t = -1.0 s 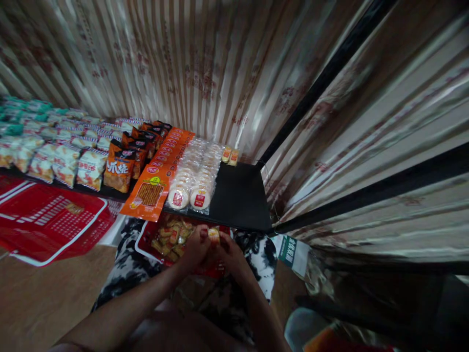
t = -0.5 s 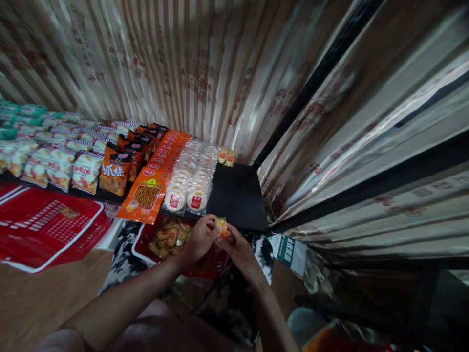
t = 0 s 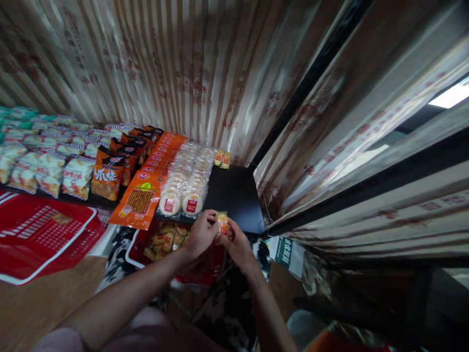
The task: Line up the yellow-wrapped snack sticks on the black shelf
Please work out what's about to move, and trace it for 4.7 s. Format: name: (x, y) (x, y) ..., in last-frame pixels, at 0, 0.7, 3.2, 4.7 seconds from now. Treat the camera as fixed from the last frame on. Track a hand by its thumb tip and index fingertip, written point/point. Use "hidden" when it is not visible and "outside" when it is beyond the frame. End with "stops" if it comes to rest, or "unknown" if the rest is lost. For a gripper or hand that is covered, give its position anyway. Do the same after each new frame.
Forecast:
yellow-wrapped snack stick: (223, 224) (232, 195) (234, 162) (234, 162)
left hand: (216, 224)/(216, 213) (227, 203)/(230, 200) unknown
right hand: (219, 233)/(220, 217) (229, 202)/(234, 190) (235, 172)/(238, 165) (187, 246)/(178, 241)

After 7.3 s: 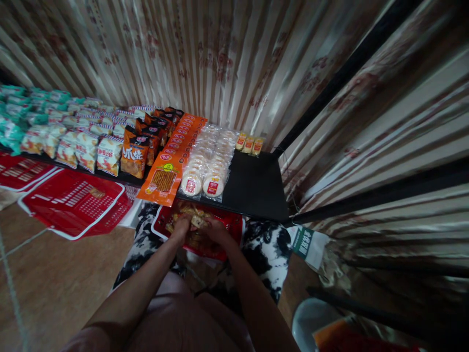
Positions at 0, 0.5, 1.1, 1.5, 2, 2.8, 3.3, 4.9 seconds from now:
yellow-wrapped snack stick: (199, 222) (200, 222) (208, 224) (208, 224) (212, 224) (228, 220) (238, 216) (275, 153)
left hand: (192, 217)/(194, 216) (194, 216)/(194, 215) (199, 219)/(200, 214) (199, 221)/(204, 213) (205, 222)/(207, 211) (225, 232)/(224, 218) (232, 224)/(233, 214) (267, 161)/(271, 161)
right hand: (201, 227)/(200, 223) (209, 228)/(207, 222) (219, 231)/(217, 224) (216, 231)/(217, 227) (220, 229)/(220, 224) (235, 221)/(234, 213) (244, 213)/(249, 203) (269, 160)/(275, 156)

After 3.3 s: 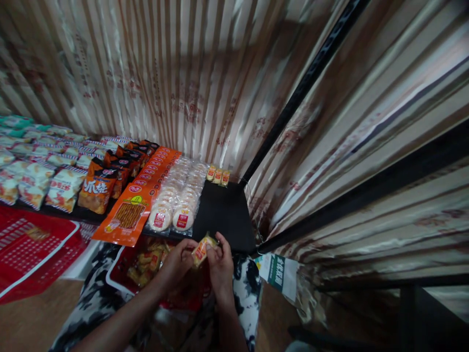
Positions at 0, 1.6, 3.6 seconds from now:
yellow-wrapped snack stick: (203, 250) (237, 186) (233, 180)
left hand: (199, 259)/(199, 249) (232, 191)/(235, 191) unknown
right hand: (210, 246)/(216, 234) (233, 190)/(239, 186) (229, 199)/(229, 191)

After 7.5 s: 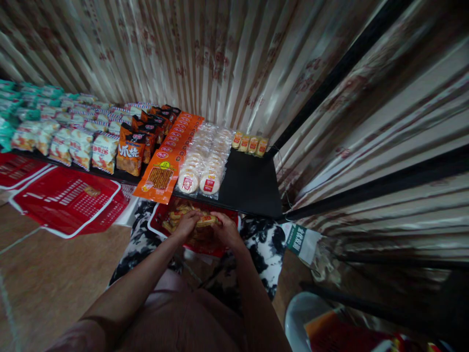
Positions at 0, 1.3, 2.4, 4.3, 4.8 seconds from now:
yellow-wrapped snack stick: (206, 221) (210, 221) (244, 196) (275, 151) (274, 149)
left hand: (198, 217)/(203, 217) (204, 208)/(206, 215) (244, 196)/(241, 182) unknown
right hand: (215, 224)/(209, 214) (220, 214)/(220, 228) (250, 205)/(252, 201) (267, 158)/(277, 155) (266, 161)/(272, 153)

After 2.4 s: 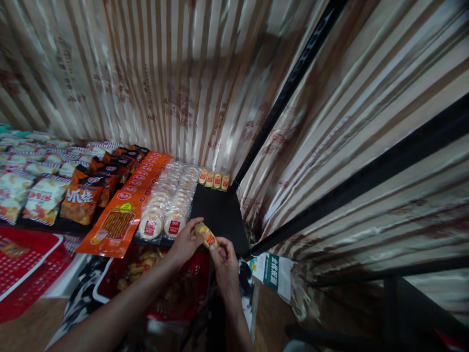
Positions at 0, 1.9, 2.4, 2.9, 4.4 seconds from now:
yellow-wrapped snack stick: (206, 236) (234, 187) (233, 184) stops
right hand: (212, 245)/(215, 240) (229, 193)/(237, 189) (228, 195)/(233, 187) (227, 195)/(229, 186) (226, 194)/(230, 182)

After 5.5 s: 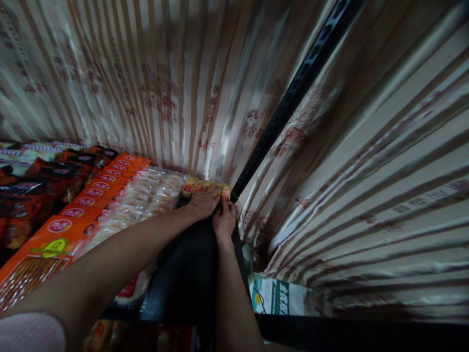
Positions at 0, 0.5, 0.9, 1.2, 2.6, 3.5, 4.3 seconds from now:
yellow-wrapped snack stick: hidden hidden hidden hidden hidden (115, 349) outside
left hand: (216, 201)/(222, 197) (214, 220)/(219, 216) unknown
right hand: (222, 211)/(222, 196) (215, 218)/(215, 209) (200, 264)/(204, 249) (170, 339)/(164, 320) outside (131, 341)/(133, 311) outside/(139, 339)

